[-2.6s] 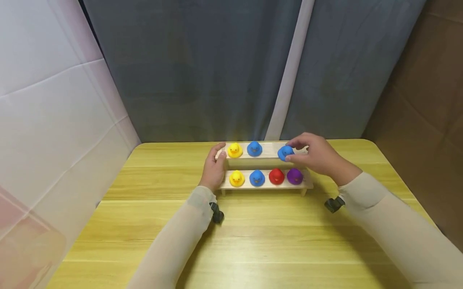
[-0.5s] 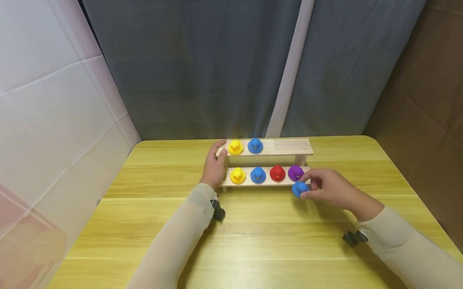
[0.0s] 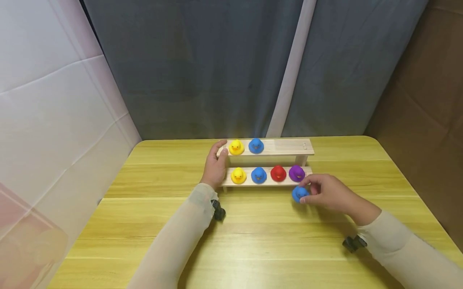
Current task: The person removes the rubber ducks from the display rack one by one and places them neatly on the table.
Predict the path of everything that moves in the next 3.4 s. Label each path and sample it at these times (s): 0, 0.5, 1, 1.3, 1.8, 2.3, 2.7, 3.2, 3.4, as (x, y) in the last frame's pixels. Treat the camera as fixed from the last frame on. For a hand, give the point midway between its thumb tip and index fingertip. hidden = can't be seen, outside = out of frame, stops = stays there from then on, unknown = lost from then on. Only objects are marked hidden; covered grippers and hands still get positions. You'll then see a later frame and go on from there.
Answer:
blue rubber duck: (300, 194) (301, 198) (300, 201) stops
right hand: (289, 194) (289, 197) (287, 200) (286, 202) (287, 203) (286, 196) (285, 174) (276, 155) (271, 151)

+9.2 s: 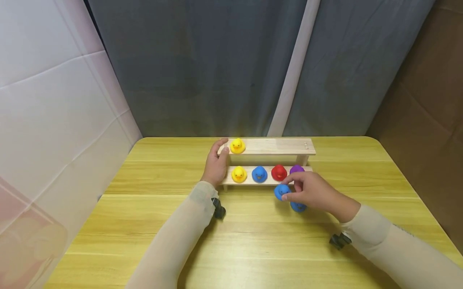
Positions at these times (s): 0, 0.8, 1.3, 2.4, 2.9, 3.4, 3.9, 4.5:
blue rubber duck: (282, 192) (282, 199) (281, 200) stops
right hand: (272, 193) (270, 199) (270, 201) (269, 203) (268, 203) (269, 202) (263, 184) (246, 164)

